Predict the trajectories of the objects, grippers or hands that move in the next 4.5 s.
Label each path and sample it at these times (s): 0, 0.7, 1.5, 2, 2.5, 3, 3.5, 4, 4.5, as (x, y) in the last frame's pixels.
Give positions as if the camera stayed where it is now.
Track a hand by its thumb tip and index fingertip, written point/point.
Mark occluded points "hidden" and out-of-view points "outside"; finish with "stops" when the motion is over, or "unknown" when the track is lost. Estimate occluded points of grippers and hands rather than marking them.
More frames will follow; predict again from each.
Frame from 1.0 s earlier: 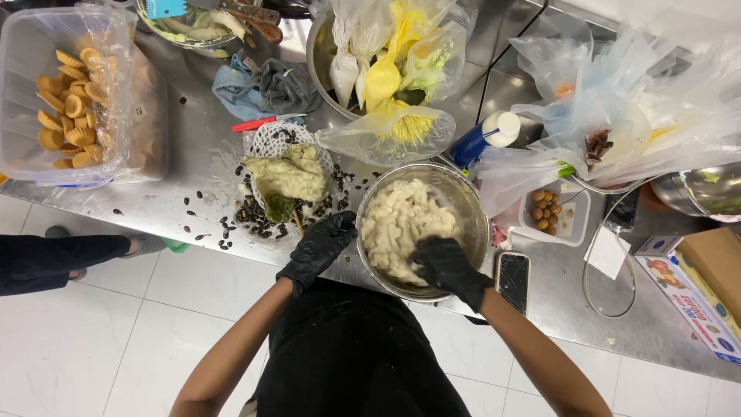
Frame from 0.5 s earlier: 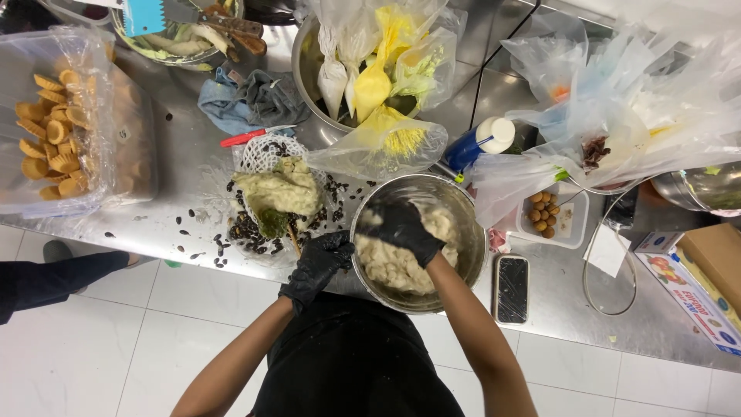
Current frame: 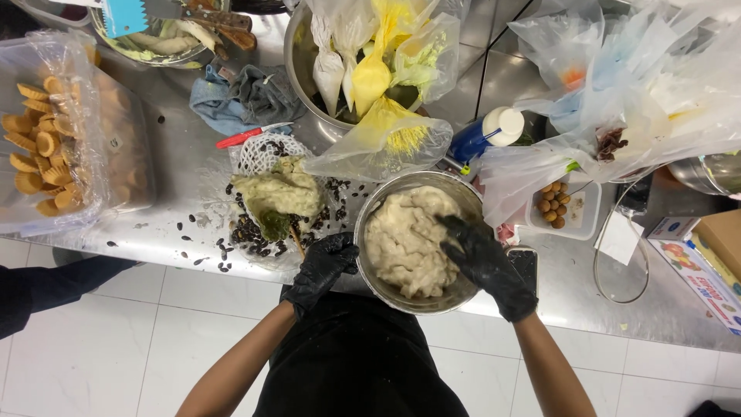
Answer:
left hand: (355, 252)/(358, 242) (349, 265)/(361, 250) (438, 330)/(441, 316) (382, 257)/(406, 239) (391, 213)/(418, 220) (398, 231)/(422, 247) (395, 263)/(405, 245) (438, 249)/(446, 238) (439, 229)/(453, 224)
right hand: (436, 252)/(434, 225) (444, 261)/(443, 220) (514, 266)/(482, 203) (441, 266)/(441, 239) (395, 243)/(391, 227) (405, 248)/(412, 248) (449, 210)/(419, 207) (455, 238)/(420, 217) (464, 245)/(426, 224)

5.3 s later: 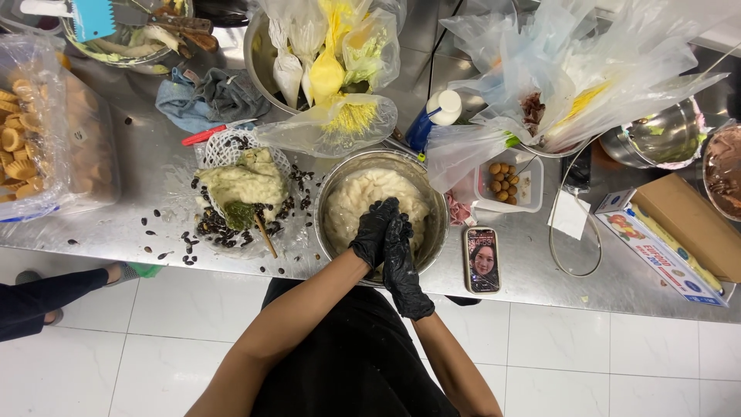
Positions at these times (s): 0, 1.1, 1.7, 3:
left hand: (392, 202)/(397, 205) (393, 224)/(389, 191) (342, 262)/(356, 220) (276, 223)/(293, 190)
right hand: (388, 241)/(393, 217) (368, 219)/(359, 214) (375, 215)/(377, 202) (405, 237)/(409, 205)

